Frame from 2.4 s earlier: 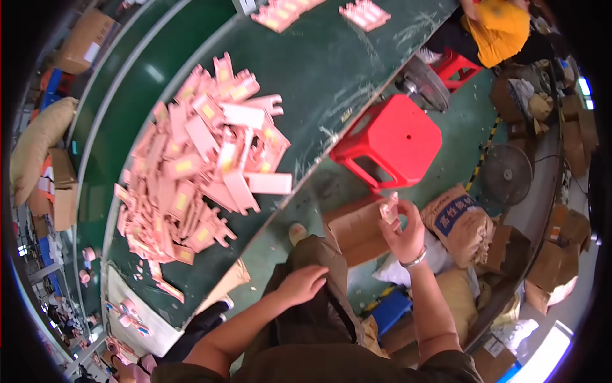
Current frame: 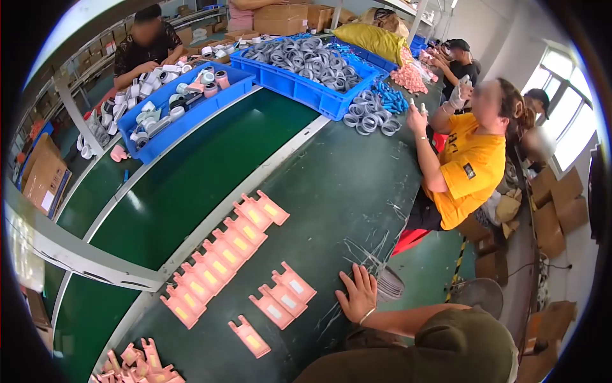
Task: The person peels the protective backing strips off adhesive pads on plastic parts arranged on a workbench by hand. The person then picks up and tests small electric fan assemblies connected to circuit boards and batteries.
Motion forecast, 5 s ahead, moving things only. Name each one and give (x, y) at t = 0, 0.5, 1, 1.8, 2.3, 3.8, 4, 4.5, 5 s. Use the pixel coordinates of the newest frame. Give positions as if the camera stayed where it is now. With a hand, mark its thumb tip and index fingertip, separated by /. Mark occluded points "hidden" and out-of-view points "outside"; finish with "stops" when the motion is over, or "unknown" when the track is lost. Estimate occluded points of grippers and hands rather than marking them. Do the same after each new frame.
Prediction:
pink plastic part: (251, 338) (251, 338) (251, 338) (251, 338) (251, 338) (263, 322) (263, 325) (260, 322) (264, 320)
red plastic stool: (336, 321) (336, 321) hidden hidden outside stops
yellow backing strip: (252, 342) (252, 342) (252, 342) (252, 342) (252, 342) (252, 342) (252, 342) (258, 333) (265, 324)

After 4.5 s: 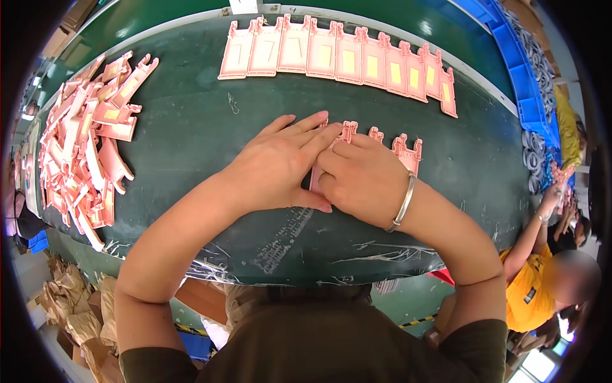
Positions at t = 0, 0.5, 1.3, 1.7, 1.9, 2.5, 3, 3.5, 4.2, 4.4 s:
pink plastic part: (320, 165) (327, 170) (326, 160) (326, 160) (326, 160) (326, 160) (326, 160) (326, 160) (383, 118) (384, 123)
pink plastic part: (348, 132) (348, 132) (348, 132) (348, 132) (348, 132) (348, 132) (348, 132) (348, 132) (405, 133) (408, 132)
pink plastic part: (376, 137) (376, 137) (376, 137) (376, 137) (376, 137) (376, 137) (376, 137) (376, 137) (432, 143) (430, 139)
pink plastic part: (406, 155) (406, 155) (406, 155) (406, 155) (406, 155) (406, 155) (406, 155) (404, 171) (439, 141) (443, 138)
left hand: (319, 205)/(339, 126) (322, 207)/(334, 121) (323, 190)/(321, 123) (247, 308)/(250, 299) (249, 292)/(250, 284) (190, 262)/(190, 257) (158, 217)/(157, 209) (260, 277)/(250, 256) (387, 166)/(393, 151) (354, 176)/(362, 153)
right hand: (336, 191)/(335, 185) (348, 181)/(346, 180) (370, 185)/(375, 183) (274, 298)/(267, 296) (355, 198)/(351, 196) (388, 206)/(385, 201) (383, 248)/(382, 244) (395, 221)/(404, 205) (444, 176)/(439, 168) (444, 180)/(448, 160)

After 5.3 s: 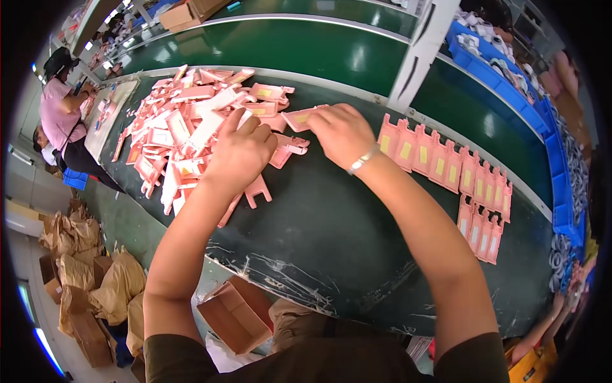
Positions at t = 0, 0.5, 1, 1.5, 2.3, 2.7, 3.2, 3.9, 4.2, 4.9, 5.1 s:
pink plastic part: (304, 119) (424, 245) (447, 232) (446, 228) (450, 231) (448, 229) (447, 230) (449, 218) stops
pink plastic part: (285, 146) (389, 208) (430, 225) (428, 227) (435, 228) (435, 233) (431, 236) (428, 230) stops
pink plastic part: hidden (303, 163) (303, 163) (263, 146) (431, 228) (434, 202) (428, 199) hidden hidden (424, 228) (417, 224)
yellow backing strip: hidden (416, 244) (441, 232) (443, 229) (443, 229) (444, 229) (464, 214) hidden hidden hidden hidden
left hand: (263, 149)/(265, 142) (385, 250)/(398, 222) (420, 258)/(429, 244) (285, 170)/(284, 163) (410, 257)/(421, 242) (435, 250)/(457, 206) (436, 249)/(454, 199) (419, 249)/(440, 201) unknown
right hand: (323, 132)/(316, 127) (425, 275)/(429, 260) (444, 259)/(447, 250) (451, 270)/(456, 259) (457, 257)/(460, 249) (449, 242)/(451, 239) (469, 222)/(470, 219) (435, 242)/(437, 238) (433, 236)/(435, 231) (437, 238)/(438, 236) (424, 240)/(425, 239)

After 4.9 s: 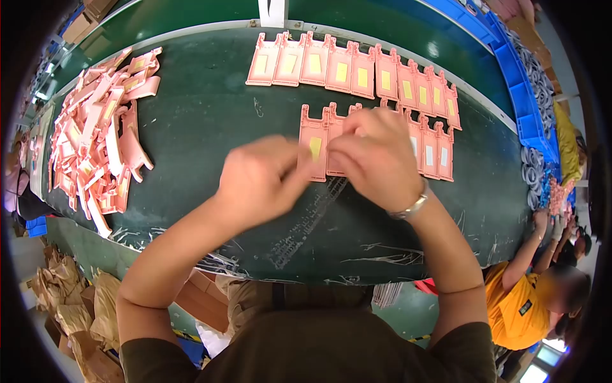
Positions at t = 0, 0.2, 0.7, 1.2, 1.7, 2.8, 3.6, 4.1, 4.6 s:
pink plastic part: hidden hidden hidden hidden hidden hidden (106, 170) (125, 143) (230, 154)
open cardboard scrap box: hidden hidden hidden hidden hidden (196, 212) (156, 266) (178, 277) (178, 277)
left hand: (307, 155)/(301, 155) (306, 186)/(302, 176) (301, 185)/(303, 177) (242, 164)/(274, 177) (204, 303)/(218, 305) (184, 192)/(185, 187) (189, 291)/(186, 290) (151, 158)/(140, 170) (230, 98)/(218, 103)
right hand: (341, 156)/(341, 154) (331, 163)/(333, 162) (305, 159)/(308, 152) (280, 241)/(286, 226) (297, 293)/(293, 284) (280, 253)/(270, 250) (300, 284)/(291, 282) (381, 289)/(384, 286) (414, 292)/(419, 287)

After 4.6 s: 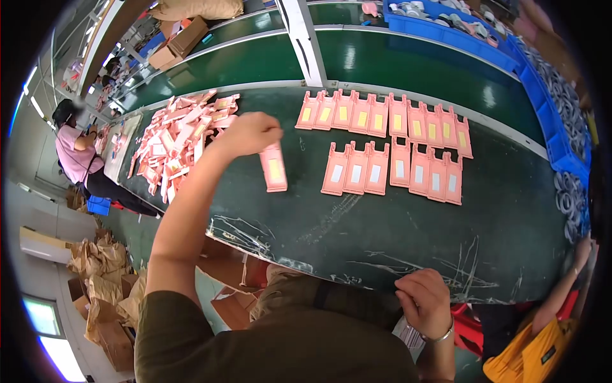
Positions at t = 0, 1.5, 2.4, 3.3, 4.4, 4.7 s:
pink plastic part: (274, 167) (301, 160) hidden hidden hidden hidden
pink plastic part: hidden (220, 138) (268, 162) (309, 146) (299, 163) (299, 163)
yellow backing strip: (274, 170) (324, 141) hidden hidden hidden hidden
left hand: (278, 133)/(272, 137) (312, 186)/(317, 135) (268, 186)/(266, 185) (291, 183)/(302, 141) (262, 270)/(273, 279) (224, 238)/(228, 240)
right hand: (399, 292)/(401, 284) (332, 143)/(331, 139) (323, 179)/(319, 175) (284, 169)/(292, 158) (277, 244)/(267, 228) (348, 241)/(342, 235)

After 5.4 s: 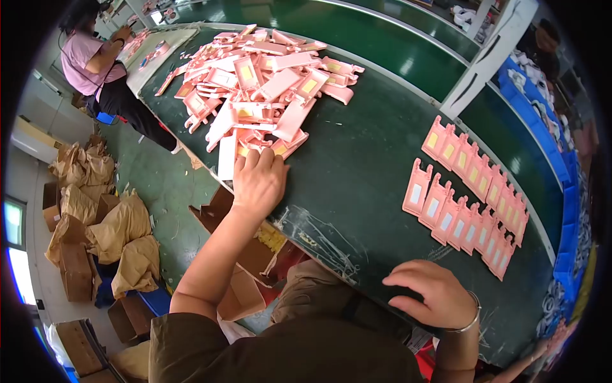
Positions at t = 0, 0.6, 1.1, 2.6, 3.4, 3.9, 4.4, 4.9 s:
pink plastic part: (287, 146) (402, 173) (395, 182) (406, 183) stops
pink plastic part: hidden (371, 120) (371, 120) (376, 169) (417, 180) (394, 171) (386, 168) (399, 163)
yellow backing strip: hidden hidden (399, 180) (471, 209) hidden hidden hidden hidden
yellow backing strip: hidden hidden hidden (361, 168) (388, 174) (388, 174) (389, 180) (389, 188)
left hand: (283, 167)/(277, 164) (398, 189)/(391, 189) (384, 201)/(412, 160) (351, 164)/(371, 158) (384, 171)/(387, 172) (369, 207)/(370, 190) (373, 197)/(376, 189) (381, 176)/(391, 180)
right hand: (392, 303)/(391, 282) (420, 305)/(419, 287) (411, 197)/(411, 196) (471, 217)/(476, 215) (376, 215)/(379, 210) (408, 192)/(407, 188) (388, 186)/(391, 183) (408, 198)/(411, 199)

